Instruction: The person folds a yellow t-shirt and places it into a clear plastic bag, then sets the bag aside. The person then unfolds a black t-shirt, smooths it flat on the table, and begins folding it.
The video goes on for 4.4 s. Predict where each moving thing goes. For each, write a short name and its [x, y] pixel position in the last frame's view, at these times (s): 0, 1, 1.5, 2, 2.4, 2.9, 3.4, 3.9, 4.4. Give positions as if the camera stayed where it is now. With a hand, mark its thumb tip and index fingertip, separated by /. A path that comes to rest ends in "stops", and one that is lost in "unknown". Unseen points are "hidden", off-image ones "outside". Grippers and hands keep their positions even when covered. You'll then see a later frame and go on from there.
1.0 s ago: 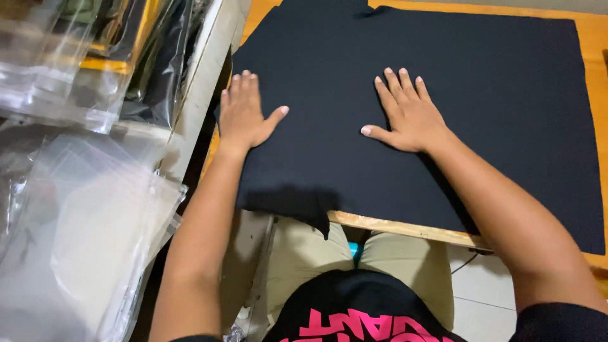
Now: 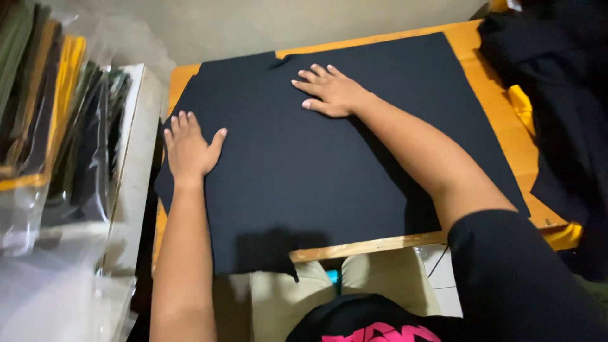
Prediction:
black t-shirt: [328, 157] [317, 153] [326, 141] [327, 149] [327, 147] [328, 160] [340, 163] [341, 160] [343, 152]
left hand: [223, 129]/[189, 112] [224, 127]/[190, 111] [223, 126]/[199, 109] [261, 213]/[247, 177] [234, 252]/[226, 235] [301, 272]/[267, 251] [274, 269]/[269, 272] [288, 265]/[286, 264] [246, 243]/[249, 238]
right hand: [305, 102]/[295, 79] [402, 62]/[413, 32] [426, 86]/[441, 61] [387, 146]/[383, 108] [395, 163]/[396, 123] [356, 235]/[344, 190] [397, 237]/[391, 217] [415, 225]/[420, 224] [484, 200]/[467, 188]

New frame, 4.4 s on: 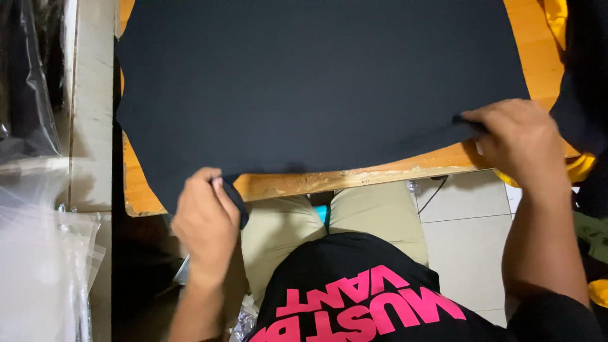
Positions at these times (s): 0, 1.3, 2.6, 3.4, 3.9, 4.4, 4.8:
black t-shirt: [323, 71] [318, 30] [304, 23] [320, 66] [314, 69] [314, 69] [321, 62]
left hand: [212, 179]/[217, 174] [275, 42]/[260, 44] [210, 142]/[204, 125] [180, 181]/[177, 168] [186, 187]/[169, 186] [174, 185]/[173, 185] [168, 178]/[165, 184]
right hand: [487, 129]/[469, 115] [488, 18]/outside [428, 82]/[421, 53] [429, 126]/[435, 121] [270, 145]/[227, 128] [184, 90]/[190, 91] [196, 91]/[178, 94]

